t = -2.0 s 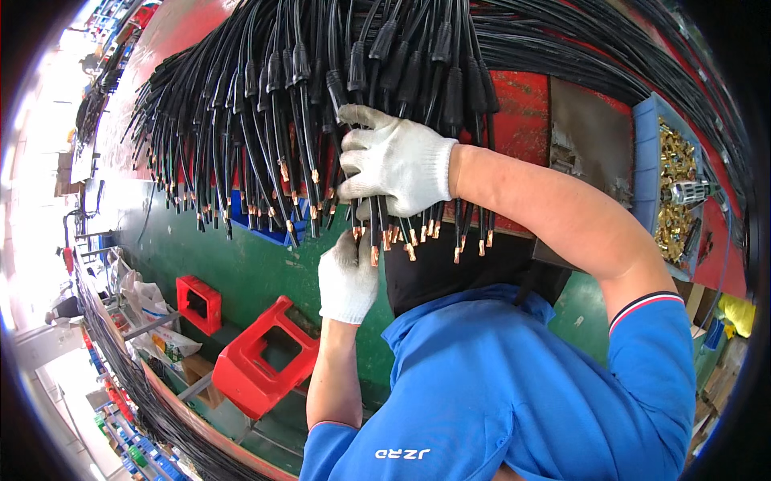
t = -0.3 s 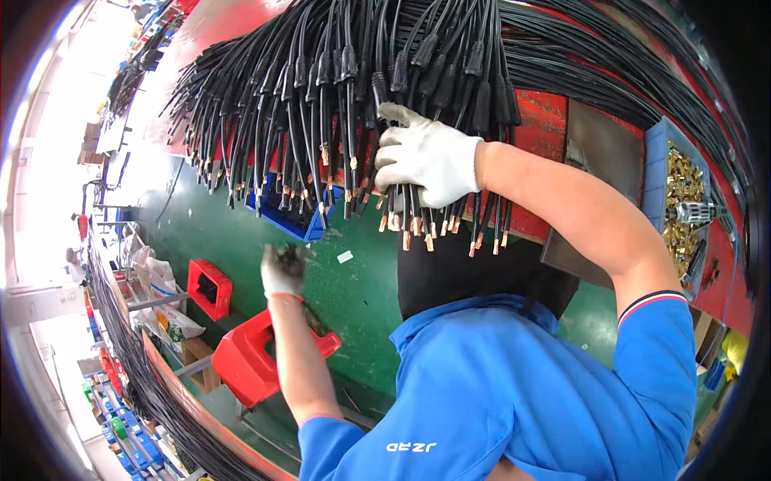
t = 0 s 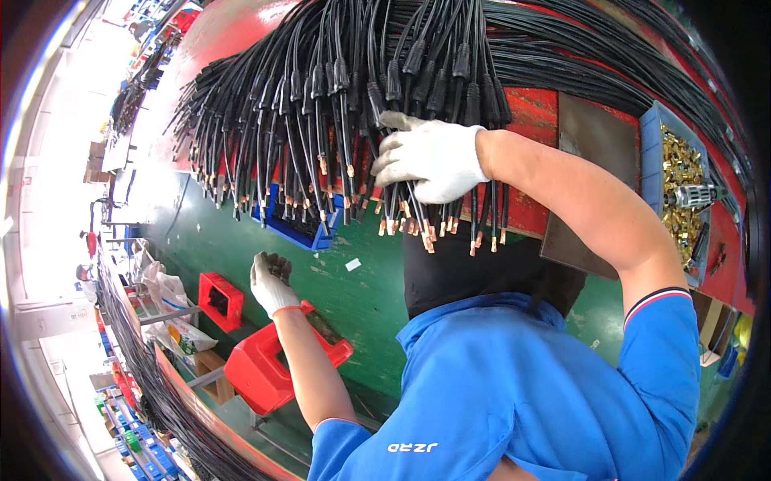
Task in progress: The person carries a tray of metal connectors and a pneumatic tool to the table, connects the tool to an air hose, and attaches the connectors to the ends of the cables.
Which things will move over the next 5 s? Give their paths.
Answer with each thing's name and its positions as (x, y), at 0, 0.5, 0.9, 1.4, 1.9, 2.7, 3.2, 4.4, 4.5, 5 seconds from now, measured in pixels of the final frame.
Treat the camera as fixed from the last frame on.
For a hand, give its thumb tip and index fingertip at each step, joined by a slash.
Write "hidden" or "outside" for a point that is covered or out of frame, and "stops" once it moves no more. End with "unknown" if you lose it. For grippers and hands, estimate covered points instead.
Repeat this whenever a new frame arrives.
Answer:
bundle of black cables with copper ends: (385, 87) (379, 86) (381, 85) (384, 86) (379, 88) (377, 80) (378, 74) (380, 62) (377, 68) (365, 62)
left hand: (256, 257)/(266, 252) (371, 231)/(373, 231) (360, 193)/(370, 192) (368, 196)/(372, 192) (346, 275)/(356, 286) (356, 185)/(338, 197) (313, 237)/(327, 230) (316, 245)/(325, 251) (284, 231)/(295, 228) (346, 186)/(336, 185)
right hand: (422, 185)/(384, 183) (378, 177)/(370, 173) (385, 183)/(379, 176) (379, 181)/(372, 178) (370, 188)/(364, 182) (357, 174)/(353, 171) (360, 174)/(342, 163) (378, 169)/(360, 163) (386, 166)/(362, 161) (353, 157)/(348, 154)

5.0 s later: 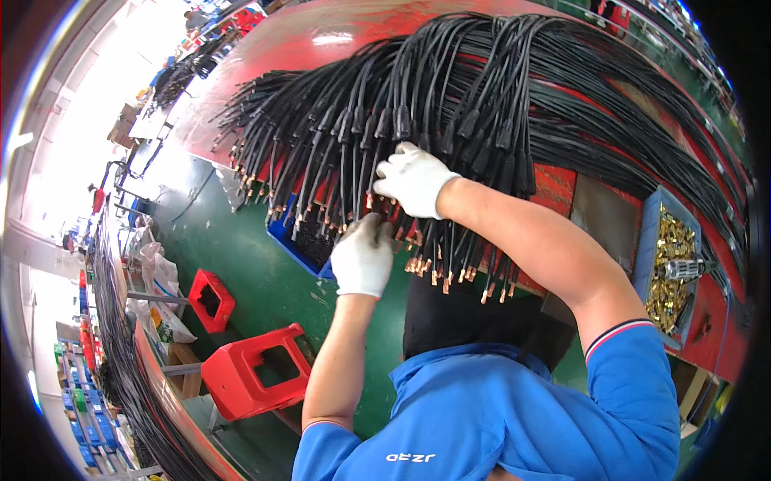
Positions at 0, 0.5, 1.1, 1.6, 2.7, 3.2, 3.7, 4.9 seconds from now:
bundle of black cables with copper ends: (428, 118) (424, 123) (424, 117) (423, 123) (426, 131) (424, 134) (424, 124) (411, 125)
left hand: (388, 223)/(378, 220) (395, 212)/(380, 214) (391, 202)/(378, 196) (387, 210)/(394, 222) (386, 229)/(392, 251) (385, 284)/(391, 301) (372, 229)/(386, 236) (335, 252)/(339, 244)
right hand: (398, 199)/(393, 195) (394, 201)/(392, 196) (396, 197)/(381, 193) (397, 199)/(392, 198) (392, 223)/(371, 217) (388, 219)/(380, 215) (392, 216)/(380, 210) (369, 202)/(359, 199)

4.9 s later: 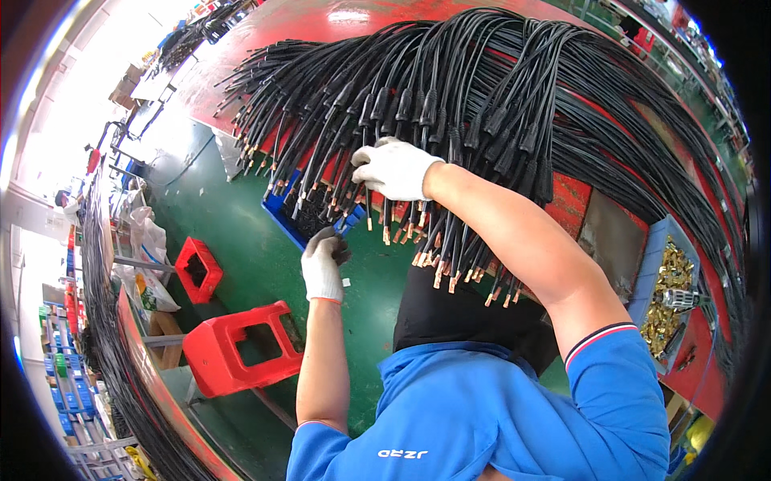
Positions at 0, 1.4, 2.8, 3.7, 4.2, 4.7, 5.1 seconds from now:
left hand: (329, 233)/(333, 225) (347, 204)/(358, 196) (361, 202)/(367, 222) (319, 200)/(338, 210) (355, 203)/(367, 221) (355, 253)/(365, 271) (312, 216)/(325, 225)
right hand: (373, 185)/(362, 180) (372, 196)/(360, 192) (368, 198)/(358, 190) (365, 190)/(357, 183) (364, 203)/(354, 185) (361, 207)/(358, 192) (356, 197)/(354, 187)

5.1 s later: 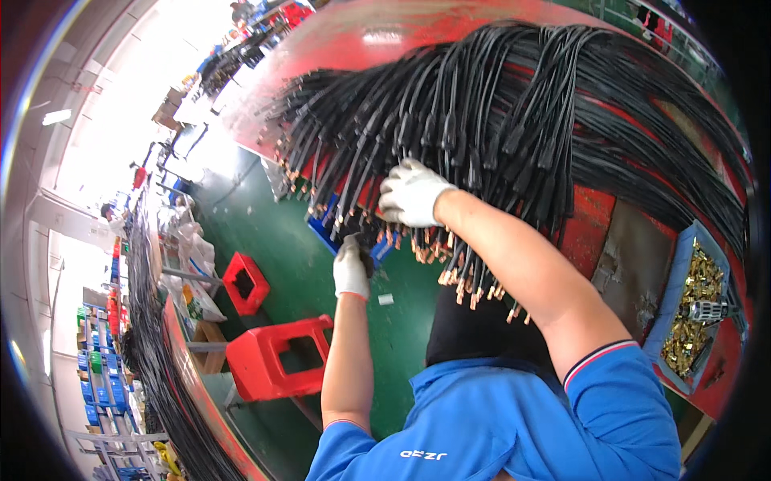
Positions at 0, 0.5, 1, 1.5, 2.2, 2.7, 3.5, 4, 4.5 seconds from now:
left hand: (354, 237)/(367, 245) (384, 215)/(389, 227) (390, 244)/(399, 259) (338, 273)/(345, 278) (353, 218)/(362, 226) (383, 216)/(386, 233) (370, 223)/(383, 248) (322, 279)/(336, 288) (377, 216)/(367, 228)
right hand: (392, 220)/(391, 210) (385, 208)/(380, 199) (390, 214)/(390, 205) (384, 211)/(385, 204) (391, 209)/(368, 189) (388, 212)/(375, 200) (383, 212)/(371, 206) stops

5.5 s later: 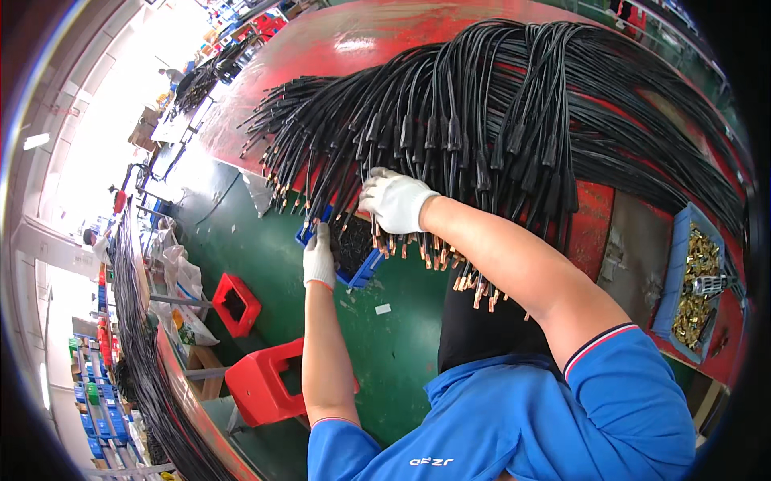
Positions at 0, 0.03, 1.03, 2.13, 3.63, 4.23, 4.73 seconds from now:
bundle of black cables with copper ends: (436, 132) (435, 132) (431, 132) (431, 136) (421, 133) stops
left hand: (320, 224)/(335, 239) (324, 223)/(336, 238) (358, 219)/(367, 226) (351, 226)/(354, 244) (349, 216)/(350, 229) (345, 219)/(345, 236) (331, 305)/(334, 313)
right hand: (376, 213)/(370, 206) (373, 214)/(368, 207) (374, 216)/(360, 207) (374, 217)/(359, 208) (355, 206)/(332, 197) (342, 217)/(341, 210) (340, 219)/(342, 211)

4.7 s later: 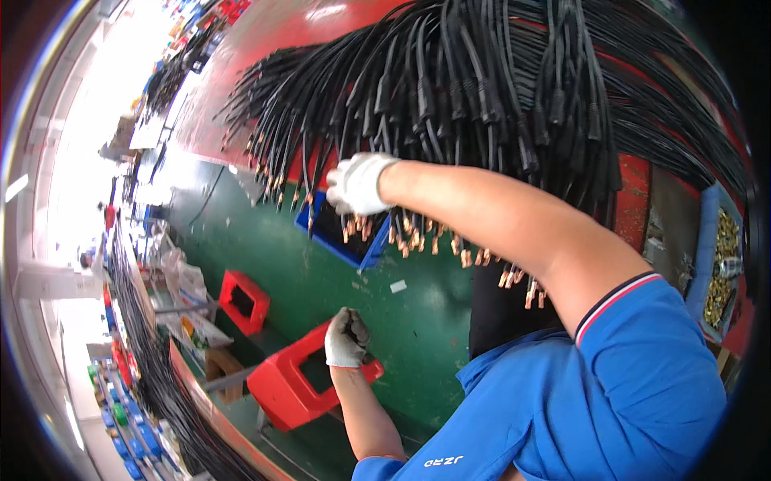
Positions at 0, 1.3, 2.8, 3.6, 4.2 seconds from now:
left hand: (347, 306)/(352, 315) (334, 236)/(346, 247) (325, 259)/(336, 258) (303, 181)/(300, 187) (320, 221)/(326, 222)
right hand: (345, 212)/(345, 201) (343, 198)/(339, 191) (348, 195)/(347, 189) (344, 197)/(338, 190) (341, 193)/(329, 177)

